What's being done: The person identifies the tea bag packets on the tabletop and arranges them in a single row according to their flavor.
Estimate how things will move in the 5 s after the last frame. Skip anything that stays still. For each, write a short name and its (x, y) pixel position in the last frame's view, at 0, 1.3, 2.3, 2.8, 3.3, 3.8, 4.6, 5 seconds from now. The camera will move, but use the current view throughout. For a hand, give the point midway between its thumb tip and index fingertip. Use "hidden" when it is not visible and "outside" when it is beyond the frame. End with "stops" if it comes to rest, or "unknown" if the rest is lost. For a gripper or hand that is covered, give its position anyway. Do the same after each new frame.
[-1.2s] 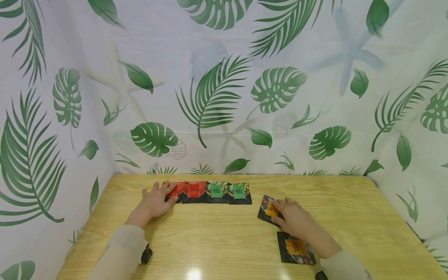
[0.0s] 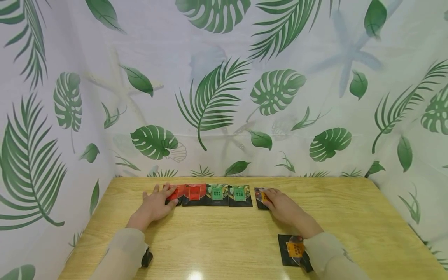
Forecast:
black tea bag packet with orange label: (295, 250) (295, 250) (295, 250) (295, 250) (295, 250) (294, 240) (298, 225) (298, 219)
right hand: (267, 191) (263, 189) (288, 218) (290, 232) (291, 238) (294, 229) (299, 215) (298, 211)

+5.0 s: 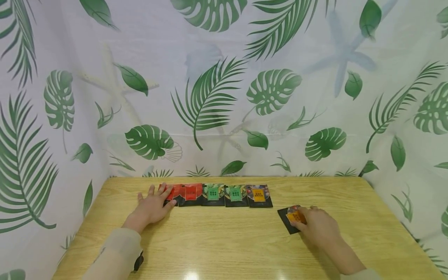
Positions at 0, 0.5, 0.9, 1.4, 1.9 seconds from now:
black tea bag packet with orange label: (294, 219) (292, 212) (288, 205) (285, 201) hidden
right hand: (294, 211) (293, 203) (286, 198) (284, 194) unknown

